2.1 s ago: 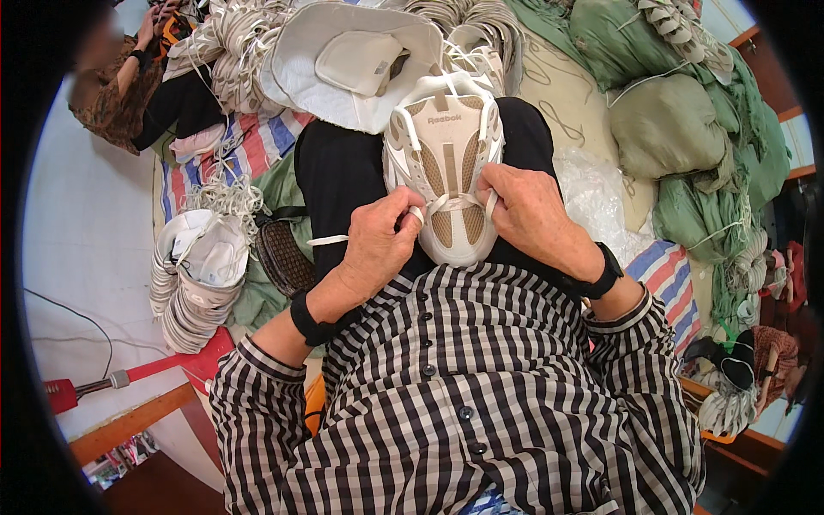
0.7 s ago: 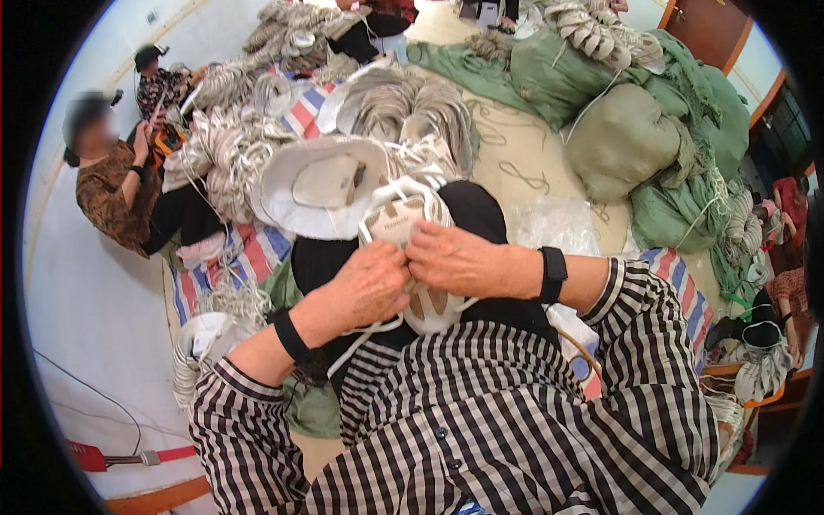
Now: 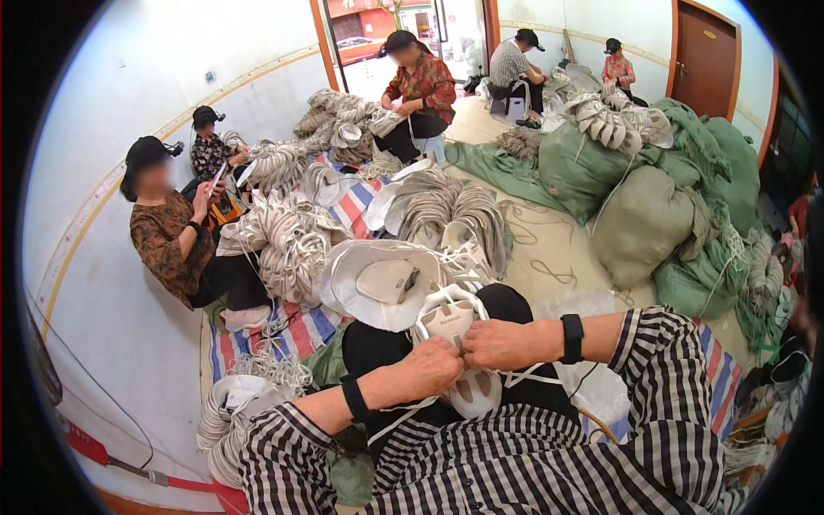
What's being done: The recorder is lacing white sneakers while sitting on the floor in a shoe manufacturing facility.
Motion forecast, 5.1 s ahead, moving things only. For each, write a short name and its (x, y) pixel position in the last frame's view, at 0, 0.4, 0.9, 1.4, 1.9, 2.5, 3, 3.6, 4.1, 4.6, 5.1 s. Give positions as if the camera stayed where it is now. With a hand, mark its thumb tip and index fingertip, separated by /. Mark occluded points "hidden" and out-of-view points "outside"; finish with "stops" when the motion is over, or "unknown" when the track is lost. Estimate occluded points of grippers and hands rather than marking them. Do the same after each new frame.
white and tan Reebok sneaker upper: (460, 350) (460, 351) (463, 350) (463, 349) (464, 350) (459, 351) (451, 354) (442, 353) (443, 356) (450, 354) (450, 352)
white flat shoelace: (469, 376) (473, 372) (479, 366) (486, 363) (486, 365) (473, 362) (455, 366) (421, 383) (420, 388) (434, 385) (438, 377)
left hand: (450, 385)/(449, 370) (452, 377)/(448, 368) (457, 370)/(455, 368) (459, 374)/(458, 369) (460, 376)/(458, 372) (451, 372)/(445, 372) (441, 367)/(428, 369) (416, 366)/(407, 370) (411, 367)/(404, 371) (420, 363)/(415, 363) (424, 369)/(420, 370)
right hand: (484, 363)/(481, 358) (488, 360)/(482, 352) (491, 357)/(490, 348) (486, 350)/(493, 344) (484, 347)/(489, 344) (478, 340)/(484, 342) (454, 344)/(456, 343) (433, 359)/(434, 355) (433, 363)/(434, 359) (440, 356)/(444, 351) (444, 351)/(449, 348)

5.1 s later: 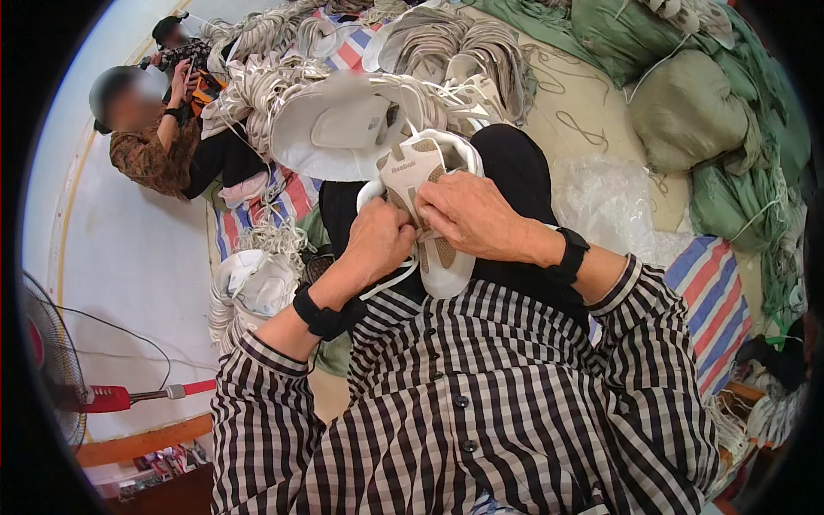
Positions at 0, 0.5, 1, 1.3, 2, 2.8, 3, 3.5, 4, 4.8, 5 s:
white flat shoelace: (424, 241) (423, 240) (428, 239) (436, 239) (432, 230) (437, 225) (440, 227) (430, 230) (409, 238) (440, 238) (443, 236)
left hand: (406, 231)/(403, 232) (401, 216)/(400, 216) (401, 235)/(412, 220) (424, 250)/(435, 237) (413, 189)/(429, 195) (414, 180)/(433, 192) (421, 183)/(437, 198) (416, 183)/(430, 195) outside (465, 187)/(473, 194) (464, 191)/(472, 198)
right hand: (422, 210)/(432, 206) (419, 207)/(432, 203) (424, 202)/(433, 199) (430, 201)/(434, 198) (430, 197)/(436, 196) (415, 164)/(412, 168) (416, 163)/(412, 165) (448, 172)/(434, 164) (443, 179)/(436, 172) (497, 257)/(498, 254) (519, 260)/(519, 259)

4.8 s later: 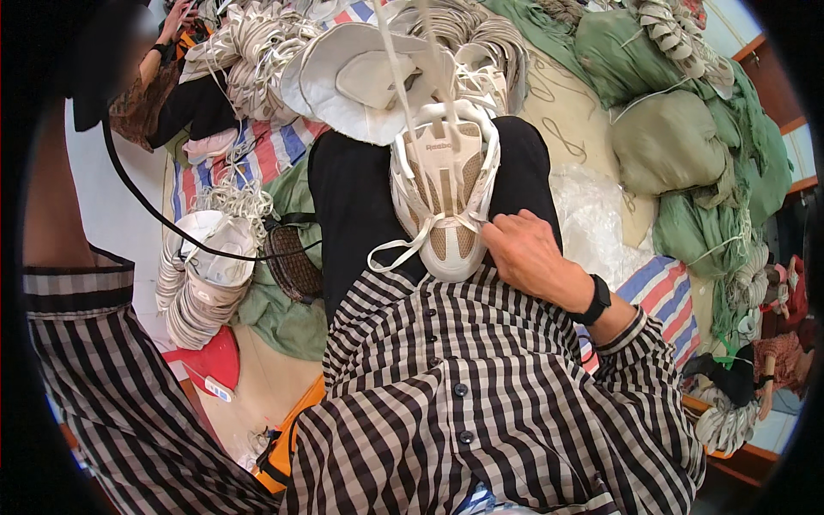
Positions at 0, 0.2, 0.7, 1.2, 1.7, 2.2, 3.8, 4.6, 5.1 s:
white flat shoelace: (443, 216) (446, 215) (441, 211) (445, 201) (453, 211) (450, 208) (452, 193) (454, 201) (465, 186)
left hand: (483, 169)/(487, 178) (482, 173)/(486, 181) (439, 83)/(451, 98) unknown
right hand: (494, 244)/(496, 241) (514, 250)/(517, 249) (471, 170)/(459, 145) (443, 170)/(455, 199) (435, 136)/(445, 173) (435, 89)/(434, 120) (428, 92)/(425, 122) (420, 73)/(420, 106) (362, 5)/(363, 37)

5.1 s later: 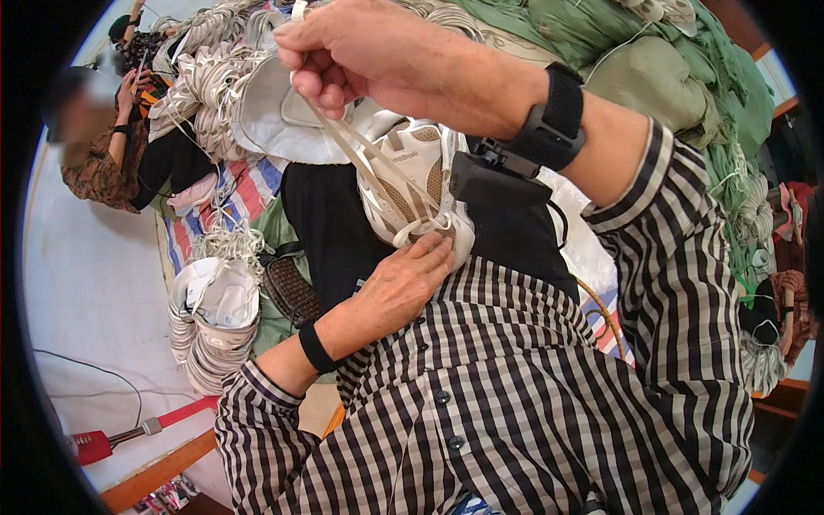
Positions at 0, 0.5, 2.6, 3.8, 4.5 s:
white flat shoelace: (406, 200) (411, 202) (407, 195) (425, 205) (423, 206)
left hand: (428, 281)/(451, 252) (431, 279)/(452, 250) (433, 181)/(442, 189) (204, 278)/(208, 273) (405, 249)/(398, 239)
right hand: (275, 38)/(284, 69) outside outside (529, 199)/(522, 197) (452, 223)/(447, 214)

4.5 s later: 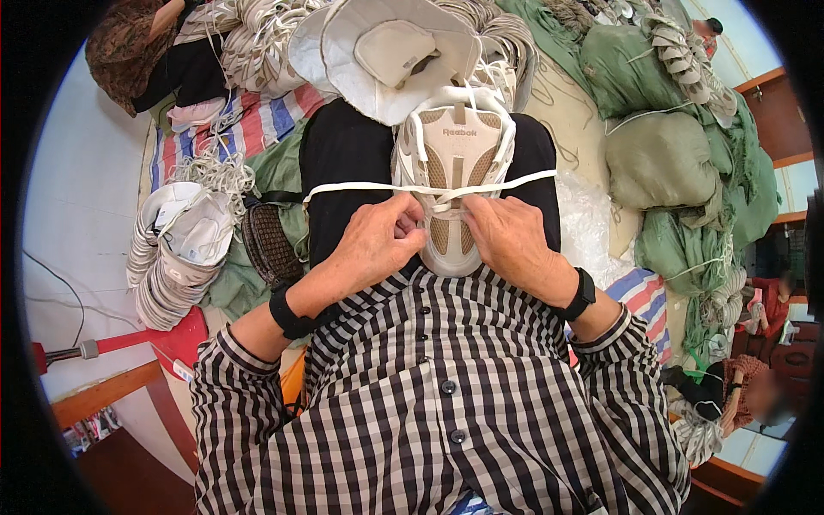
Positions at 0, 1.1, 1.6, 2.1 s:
white flat shoelace: (447, 196) (457, 199) (472, 203) (461, 201)
left hand: (419, 232)/(414, 221) (428, 214)/(402, 176) (426, 215)/(394, 180) (429, 217)/(400, 175)
right hand: (474, 221)/(474, 211) (483, 219)/(489, 211) (506, 228)/(509, 219) (477, 233)/(476, 214)

